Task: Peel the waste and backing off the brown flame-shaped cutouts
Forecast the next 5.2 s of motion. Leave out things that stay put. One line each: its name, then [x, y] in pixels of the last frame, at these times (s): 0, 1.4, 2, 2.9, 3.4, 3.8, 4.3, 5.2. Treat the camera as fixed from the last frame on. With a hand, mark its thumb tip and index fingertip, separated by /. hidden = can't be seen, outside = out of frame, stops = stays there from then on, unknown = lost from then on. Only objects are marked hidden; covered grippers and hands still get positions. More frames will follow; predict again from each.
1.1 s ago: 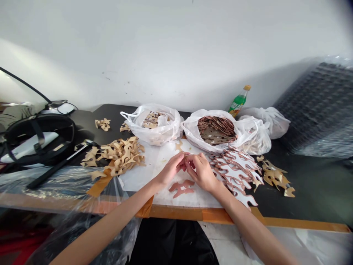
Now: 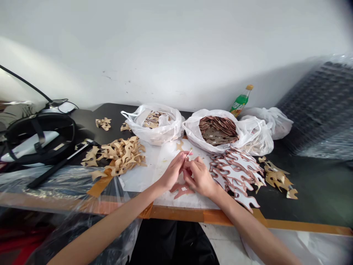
white flame-shaped cutout: [186, 157] [184, 160] [182, 158] [164, 146] [96, 127] [124, 154] [148, 168] [165, 187]
tan backing paper: hidden [187, 160] [188, 160] [182, 166] [139, 150] hidden hidden hidden
left hand: [183, 155]/[190, 155] [186, 154]/[186, 155] [183, 151]/[181, 154] [162, 138]/[159, 140] [94, 133]/[87, 132] [101, 146]/[117, 152] unknown
right hand: [186, 170]/[186, 173] [191, 162]/[192, 166] [191, 165]/[190, 169] [188, 170]/[190, 175] [143, 149]/[155, 158] [150, 151]/[144, 148] [157, 173]/[148, 172] [169, 200]/[165, 191]

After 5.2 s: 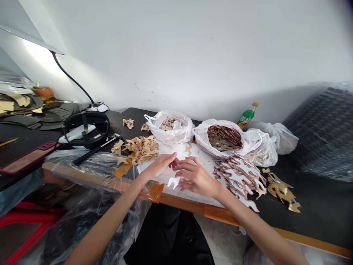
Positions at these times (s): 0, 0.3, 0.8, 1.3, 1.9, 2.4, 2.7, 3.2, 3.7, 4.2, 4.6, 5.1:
white flame-shaped cutout: [175, 175] [186, 175] [186, 181] stops
left hand: [177, 153]/[178, 166] [184, 175]/[185, 163] [184, 186]/[188, 173] [185, 188]/[189, 178] [184, 186]/[187, 183] [184, 187]/[187, 185] [185, 188]/[187, 184] [185, 188]/[187, 185] [185, 187]/[187, 185] [185, 187]/[187, 183] [188, 200]/[191, 185] [175, 199]/[180, 184]
right hand: [178, 185]/[175, 178] [186, 182]/[187, 175] [187, 187]/[188, 181] [194, 188]/[191, 179] [194, 187]/[192, 182] [195, 186]/[193, 182] [195, 186]/[193, 182] [195, 187]/[192, 182] [195, 187]/[192, 182] [195, 187]/[192, 182] [195, 198]/[190, 183] [201, 202]/[195, 186]

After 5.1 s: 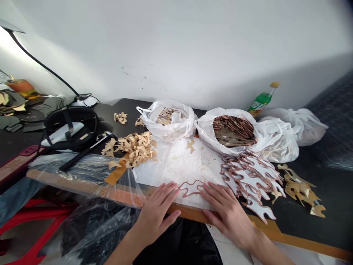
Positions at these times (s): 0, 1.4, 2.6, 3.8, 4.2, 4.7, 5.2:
white flame-shaped cutout: [191, 188] [258, 167] hidden hidden hidden hidden hidden
brown flame-shaped cutout: [191, 189] [257, 168] hidden hidden hidden hidden hidden
white flame-shaped cutout: hidden hidden [175, 167] [177, 165] [191, 153] [195, 157] [193, 156]
brown flame-shaped cutout: hidden hidden [221, 137] [191, 181] stops
left hand: [177, 209]/[182, 191] [161, 124]/[163, 122] [177, 167]/[174, 170] [176, 168]/[174, 166] [189, 164]/[191, 157] [195, 159]/[194, 165] [195, 161]/[194, 164]
right hand: [207, 210]/[199, 193] [250, 166]/[252, 155] [223, 131]/[221, 134] [188, 172]/[185, 166] [192, 158]/[194, 153] [199, 152]/[196, 150] [196, 152]/[192, 150]

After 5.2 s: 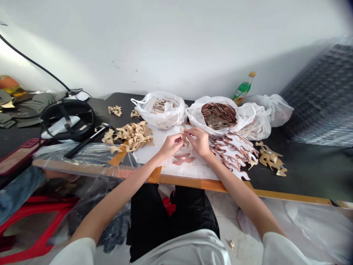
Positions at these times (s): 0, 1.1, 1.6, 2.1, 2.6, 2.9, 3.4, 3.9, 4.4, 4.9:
white flame-shaped cutout: [184, 137] [185, 137] [185, 136] [183, 139] [179, 134] [178, 133] [169, 130] [170, 131] [183, 136] [181, 137]
tan backing paper: hidden hidden hidden [183, 138] [183, 136] [181, 135] [191, 140] [178, 136] hidden hidden
left hand: [186, 141]/[185, 144] [187, 137]/[186, 139] [186, 138]/[186, 136] [184, 133]/[181, 141] [178, 131]/[176, 137] [178, 130]/[176, 136] [168, 125]/[168, 128] [169, 124]/[171, 122] [184, 140]/[184, 131] [184, 144]/[186, 129]
right hand: [186, 133]/[183, 132] [189, 136]/[187, 138] [189, 138]/[186, 139] [187, 140]/[183, 140] [186, 145]/[182, 146] [187, 143]/[183, 146] [192, 137]/[192, 141] [185, 138]/[183, 137] [185, 142]/[183, 134] [187, 142]/[182, 138]

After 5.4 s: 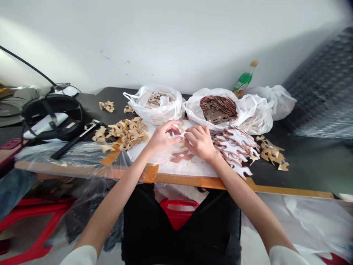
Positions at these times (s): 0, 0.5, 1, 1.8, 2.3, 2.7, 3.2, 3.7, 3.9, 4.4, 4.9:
white flame-shaped cutout: [181, 135] [173, 129] [157, 142] [166, 146] [162, 145] [164, 144] [162, 146] [164, 145] [164, 145] [174, 148] [186, 146]
left hand: [182, 139]/[183, 124] [172, 133]/[170, 118] [155, 146]/[149, 134] [163, 149]/[158, 138] [162, 149]/[159, 140] [163, 150]/[161, 141] [162, 149]/[160, 141] [162, 149]/[159, 141] [163, 149]/[160, 141] [170, 153]/[169, 144] [183, 154]/[184, 135]
right hand: [187, 139]/[183, 138] [186, 140]/[185, 133] [184, 142]/[182, 141] [179, 149]/[177, 147] [191, 135]/[184, 135] [192, 139]/[184, 138] [185, 150]/[177, 147] [183, 156]/[185, 150] [181, 154]/[182, 145] [179, 154]/[176, 144] [193, 155]/[193, 150]

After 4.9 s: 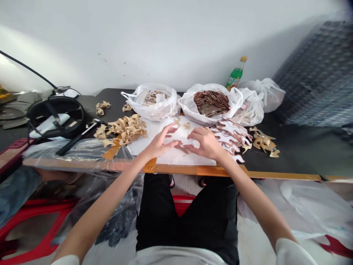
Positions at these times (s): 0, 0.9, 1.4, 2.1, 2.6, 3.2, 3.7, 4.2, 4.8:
white flame-shaped cutout: [181, 138] [181, 143] [182, 141] [182, 145] stops
left hand: [178, 145]/[178, 128] [181, 149]/[180, 140] [180, 147]/[181, 138] [181, 148]/[181, 142] [179, 148]/[180, 143] [179, 148]/[180, 144] [180, 148]/[180, 143] [180, 148]/[181, 142] [177, 163]/[180, 145]
right hand: [187, 146]/[187, 141] [186, 148]/[183, 144] [186, 147]/[185, 142] [185, 149]/[183, 145] [185, 149]/[182, 145] [184, 150]/[182, 142] [185, 149]/[185, 147] [185, 149]/[185, 148] [190, 163]/[185, 147]

